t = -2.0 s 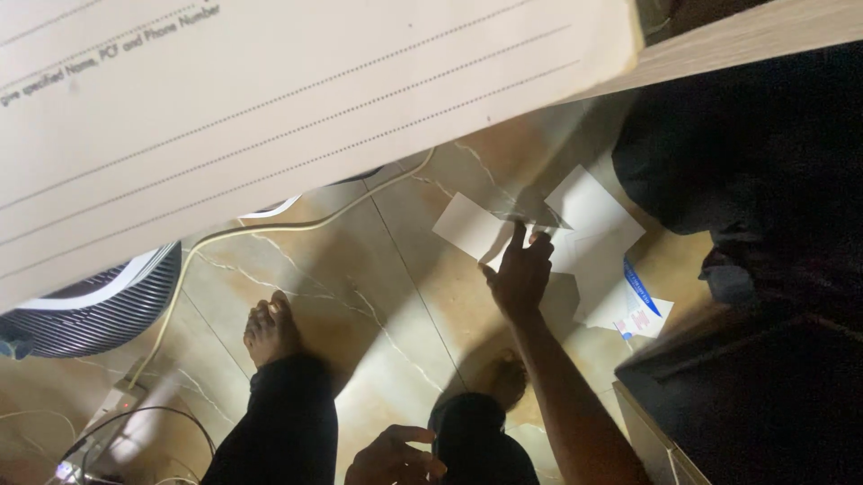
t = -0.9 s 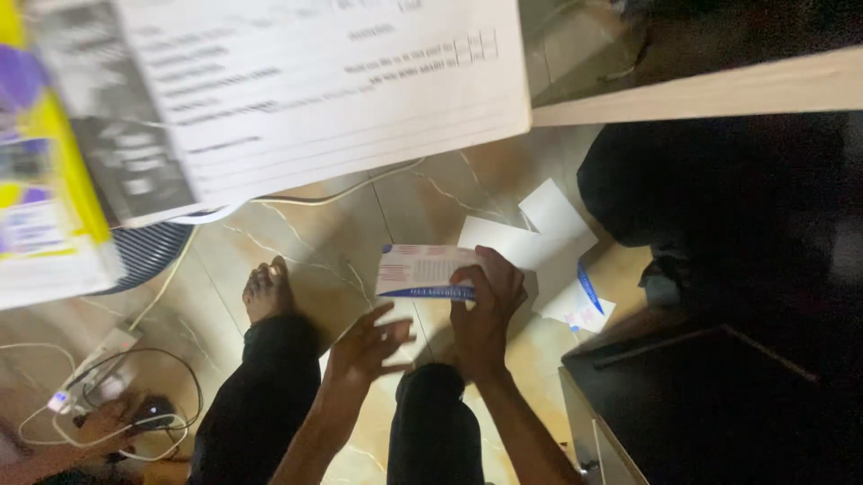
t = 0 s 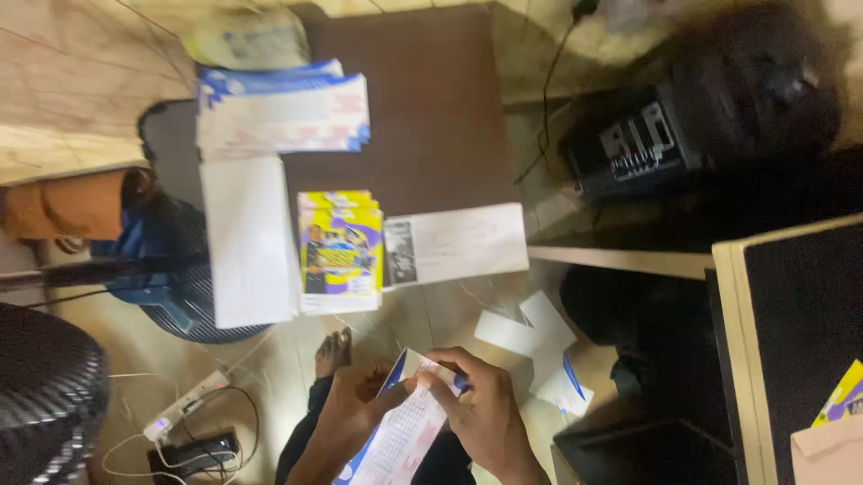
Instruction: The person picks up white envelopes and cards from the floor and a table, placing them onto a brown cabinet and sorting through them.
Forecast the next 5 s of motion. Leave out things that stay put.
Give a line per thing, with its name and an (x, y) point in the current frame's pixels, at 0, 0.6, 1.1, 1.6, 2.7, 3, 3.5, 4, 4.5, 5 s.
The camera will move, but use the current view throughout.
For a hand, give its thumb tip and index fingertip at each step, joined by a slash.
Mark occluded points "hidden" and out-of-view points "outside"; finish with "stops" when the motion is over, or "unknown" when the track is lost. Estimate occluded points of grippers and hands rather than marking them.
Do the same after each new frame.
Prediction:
white envelope with blue header: (401, 424) (312, 234) (315, 118) (315, 122) (292, 118) stops
left hand: (412, 387)/(408, 380) (188, 259)/(199, 245) (210, 245)/(222, 221) (304, 375)/(312, 358) (413, 398)/(415, 388) (366, 237)/(361, 223) (299, 162)/(289, 124) (304, 159)/(284, 123) (308, 168)/(287, 121) (314, 162)/(295, 129)
right hand: (424, 378)/(431, 356) (334, 212)/(360, 202) (339, 96)/(369, 103) (332, 114)/(363, 92) (509, 440)/(515, 448) (464, 369)/(474, 383) (304, 98)/(307, 86) (301, 113)/(280, 83) (423, 145)/(402, 71) (549, 125)/(558, 126)

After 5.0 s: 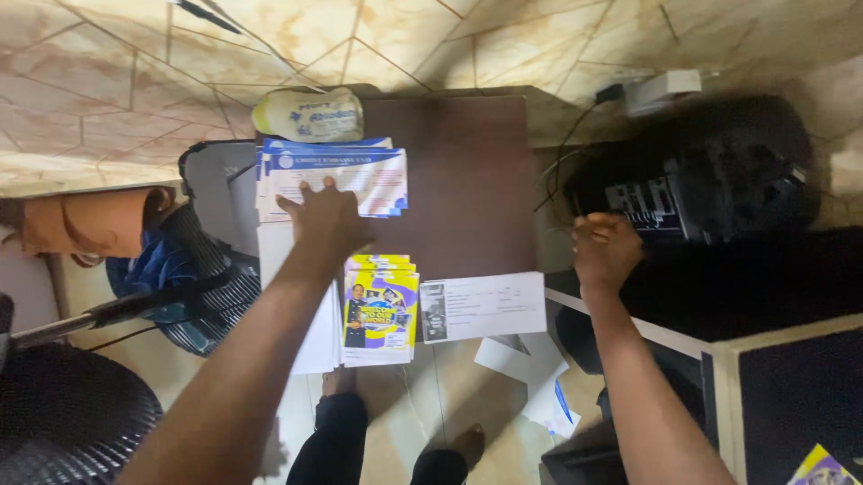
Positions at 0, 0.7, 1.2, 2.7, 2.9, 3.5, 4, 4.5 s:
white envelope with blue header: (504, 358) (504, 358) (504, 358) (469, 380) (460, 412) (418, 417) (349, 197) (338, 189)
left hand: (368, 240)/(349, 206) (362, 222)/(359, 203) (488, 447)/(493, 437) (436, 417)/(441, 414) (445, 401)/(453, 398) (382, 463)/(384, 417) (260, 226)/(247, 204) (274, 212)/(252, 180)
right hand: (578, 219)/(585, 220) (554, 378)/(557, 395) (501, 426)/(504, 426) (500, 396)/(496, 389) (494, 435)/(493, 433) (476, 433)/(499, 385) (406, 222)/(414, 218) (368, 214)/(393, 197)

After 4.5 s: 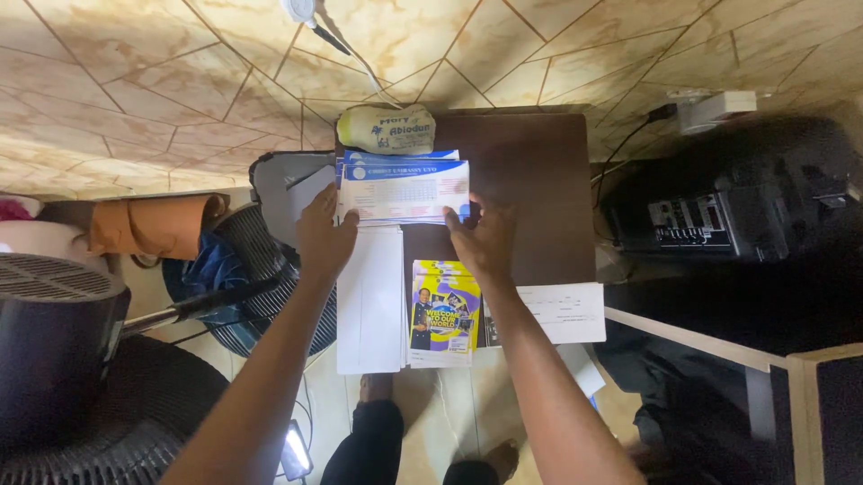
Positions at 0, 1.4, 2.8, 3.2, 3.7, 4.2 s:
white envelope with blue header: hidden (562, 404) (525, 416) (483, 424) (419, 260) (402, 191)
left hand: (356, 211)/(336, 182) (507, 444)/(504, 436) (528, 447)/(526, 424) (482, 437)/(473, 418) (374, 289)/(370, 273) (336, 216)/(325, 198)
right hand: (444, 215)/(465, 200) (543, 417)/(554, 413) (557, 392)/(551, 396) (550, 429)/(552, 437) (491, 299)/(497, 284) (451, 206)/(463, 199)

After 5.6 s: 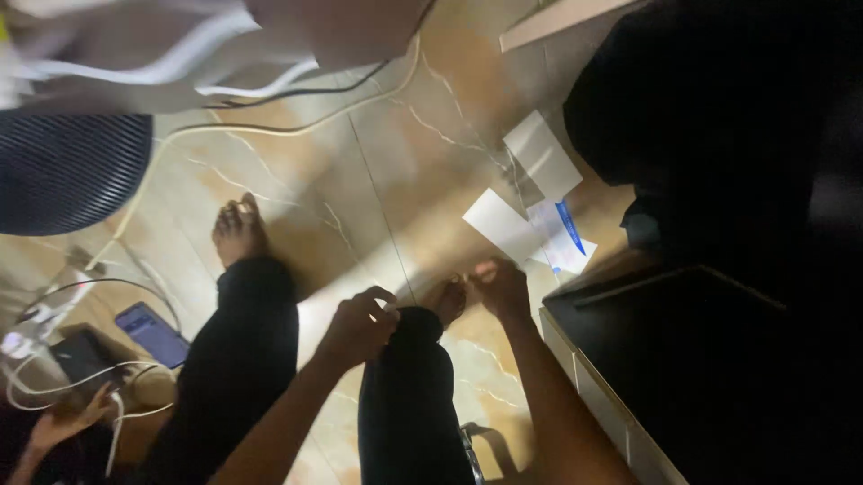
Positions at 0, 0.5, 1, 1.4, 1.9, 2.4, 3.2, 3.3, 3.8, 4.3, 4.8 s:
white envelope with blue header: (503, 225) (479, 192) (481, 193) (482, 192) (456, 214) (378, 152) hidden hidden hidden hidden hidden
left hand: (393, 313)/(391, 304) (382, 273)/(379, 267) (389, 270)/(386, 266) (390, 266)/(387, 261) (381, 283)/(371, 258) (394, 296)/(386, 203) unknown
right hand: (465, 274)/(483, 267) (471, 221)/(507, 184) (480, 223)/(511, 191) (479, 220)/(504, 196) (456, 217)/(475, 196) (463, 143)/(446, 177) unknown

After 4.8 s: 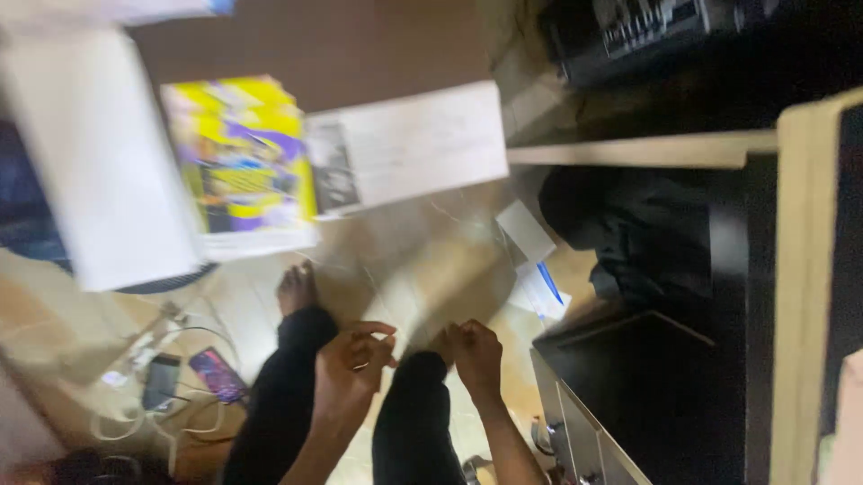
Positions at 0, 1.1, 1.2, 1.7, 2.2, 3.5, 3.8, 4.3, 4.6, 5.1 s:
white envelope with blue header: (541, 291) (467, 275) (462, 273) (454, 275) (425, 291) outside outside outside stops
left hand: (392, 340)/(391, 332) (445, 334)/(445, 330) (443, 335)/(443, 330) (433, 332)/(434, 330) (411, 321)/(405, 300) outside outside (247, 251)/(261, 247) (379, 346)/(377, 335) (458, 379)/(457, 374)
right hand: (452, 320)/(458, 336) (449, 286)/(470, 266) (447, 284)/(466, 265) (452, 284)/(475, 264) (438, 284)/(442, 277) outside outside (384, 189)/(389, 191) (486, 342)/(485, 351) (508, 351)/(519, 356)

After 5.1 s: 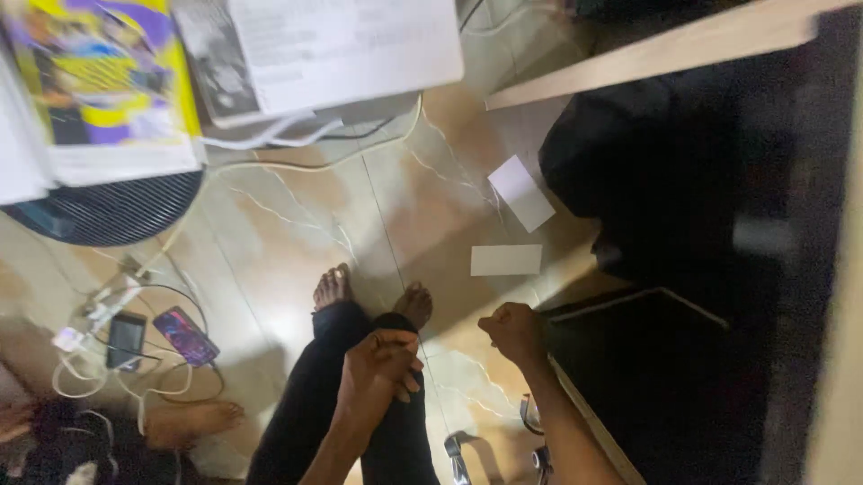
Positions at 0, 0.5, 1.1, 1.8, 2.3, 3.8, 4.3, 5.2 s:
white envelope with blue header: (506, 260) (506, 260) (509, 254) (505, 249) (457, 261) hidden outside hidden
left hand: (409, 345)/(410, 339) (421, 300)/(422, 292) (442, 271)/(442, 268) (443, 281)/(440, 267) (429, 304)/(420, 285) unknown
right hand: (481, 318)/(494, 324) (476, 255)/(482, 268) (497, 237)/(495, 258) (495, 248)/(496, 264) (446, 293)/(463, 279) unknown

